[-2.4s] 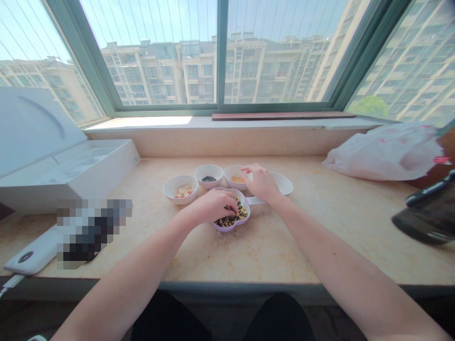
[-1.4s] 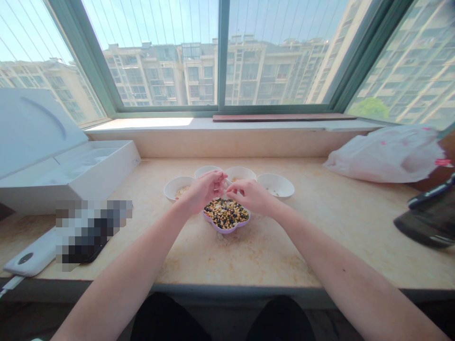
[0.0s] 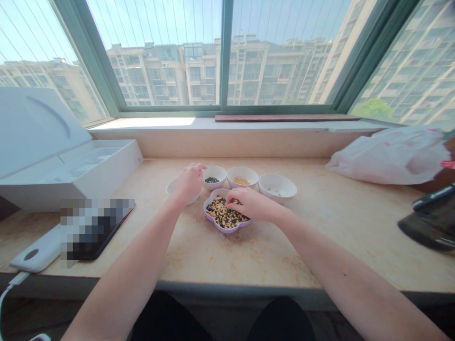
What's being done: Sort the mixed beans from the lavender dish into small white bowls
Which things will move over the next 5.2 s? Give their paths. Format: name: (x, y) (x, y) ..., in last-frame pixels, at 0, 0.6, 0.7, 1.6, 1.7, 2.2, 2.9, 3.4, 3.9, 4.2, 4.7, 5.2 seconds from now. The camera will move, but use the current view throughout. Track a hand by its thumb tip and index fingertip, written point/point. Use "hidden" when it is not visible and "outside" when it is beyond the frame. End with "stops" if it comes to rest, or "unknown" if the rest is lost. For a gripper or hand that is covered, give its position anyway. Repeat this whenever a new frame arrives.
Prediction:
left hand: (199, 172)/(207, 171) (210, 177)/(215, 175) (212, 177)/(217, 177) (219, 173)/(223, 173) (213, 172)/(217, 173) (205, 173)/(207, 172) (208, 175)/(214, 170) (223, 177)/(229, 176) (238, 184)/(241, 176) (237, 185)/(240, 184) (213, 171)/(214, 175) (212, 175)/(212, 175)
right hand: (229, 206)/(229, 210) (241, 171)/(240, 183) (241, 169)/(242, 180) (234, 189)/(231, 194) (239, 200)/(232, 203) (236, 209)/(231, 214) (230, 196)/(231, 199) (236, 183)/(233, 180) (240, 182)/(238, 178) (237, 185)/(243, 182) (225, 209)/(223, 208) (224, 221)/(219, 216)

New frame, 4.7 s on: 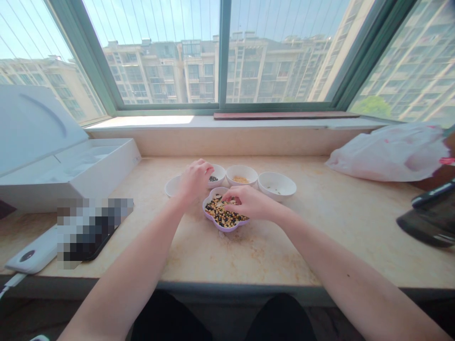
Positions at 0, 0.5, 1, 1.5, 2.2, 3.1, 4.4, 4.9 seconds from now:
left hand: (212, 170)/(213, 174) (211, 173)/(211, 173) (214, 180)/(216, 182) (218, 184)/(221, 185) (218, 186)/(222, 187) (227, 210)/(231, 213) (224, 186)/(232, 189) (227, 180)/(232, 173)
right hand: (225, 208)/(222, 206) (223, 220)/(218, 215) (226, 214)/(220, 215) (225, 212)/(222, 215) (224, 206)/(223, 210) (270, 170)/(266, 172) (268, 175)/(271, 179) (240, 174)/(241, 181)

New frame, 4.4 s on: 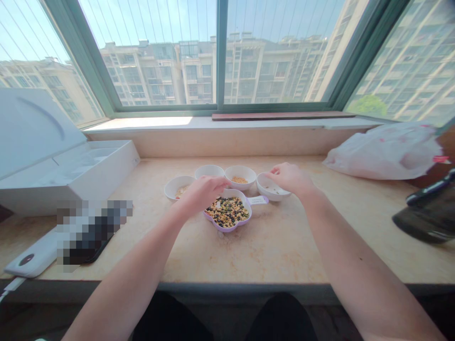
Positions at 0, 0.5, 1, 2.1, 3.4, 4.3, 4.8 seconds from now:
small green bean: hidden hidden hidden hidden hidden (234, 182) (244, 173)
left hand: (223, 187)/(231, 190) (226, 181)/(230, 174) (230, 186)/(236, 186) (227, 206)/(229, 210) (225, 195)/(224, 202) (234, 184)/(231, 186) (224, 196)/(229, 194)
right hand: (266, 175)/(270, 179) (239, 174)/(240, 181) (227, 188)/(228, 193) (273, 177)/(270, 178) (271, 182)/(269, 182) (232, 186)/(238, 193) (239, 176)/(242, 180)

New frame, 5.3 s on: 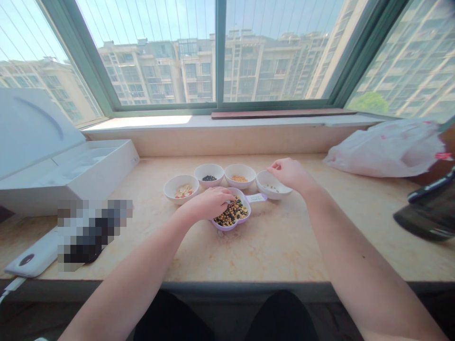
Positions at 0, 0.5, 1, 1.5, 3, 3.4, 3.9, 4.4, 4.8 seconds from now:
left hand: (225, 202)/(235, 205) (232, 212)/(235, 216) (233, 215)/(237, 218) (234, 212)/(233, 219) (229, 182)/(230, 185) (228, 183)/(233, 179) (222, 203)/(226, 207) (218, 206)/(225, 212) (224, 208)/(227, 214)
right hand: (268, 170)/(270, 175) (272, 181)/(269, 181) (274, 183)/(268, 183) (270, 183)/(267, 183) (228, 182)/(228, 188) (231, 179)/(233, 185) (267, 169)/(268, 174) (274, 181)/(272, 182) (276, 182)/(273, 182)

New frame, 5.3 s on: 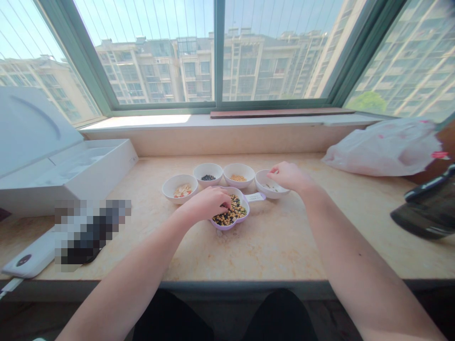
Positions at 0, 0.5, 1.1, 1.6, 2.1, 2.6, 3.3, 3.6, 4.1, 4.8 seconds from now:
left hand: (226, 208)/(225, 215) (224, 186)/(223, 188) (227, 182)/(226, 185) (225, 203)/(230, 204) (226, 205)/(228, 210) (228, 207)/(227, 212) (226, 184)/(226, 188) (225, 184)/(226, 187) (222, 192)/(227, 191) (227, 203)/(233, 208)
right hand: (270, 177)/(269, 179) (260, 169)/(260, 172) (224, 184)/(227, 191) (244, 172)/(241, 174) (244, 173)/(242, 173) (240, 176)/(239, 177) (229, 179)/(230, 190) (224, 184)/(225, 190) (232, 178)/(232, 179) (242, 172)/(237, 173)

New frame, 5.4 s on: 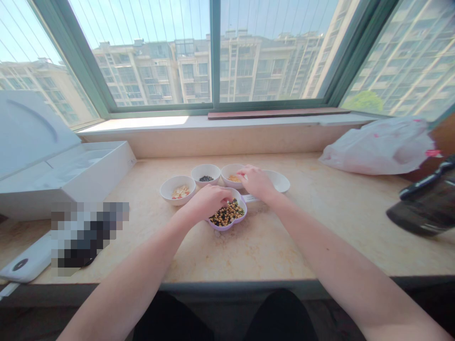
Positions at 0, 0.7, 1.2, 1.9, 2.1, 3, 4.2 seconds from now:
yellow soybean: hidden (219, 179) (223, 184) (240, 170) hidden hidden hidden
left hand: (226, 203)/(229, 208) (219, 171)/(217, 172) (227, 181)/(225, 180) (221, 205)/(223, 211) (220, 205)/(224, 212) (224, 206)/(223, 210) (203, 170)/(206, 168)
right hand: (239, 175)/(235, 180) (232, 170)/(230, 172) (222, 185)/(222, 188) (241, 172)/(238, 174) (243, 173)/(238, 172) (238, 175)/(237, 173) (222, 199)/(214, 200)

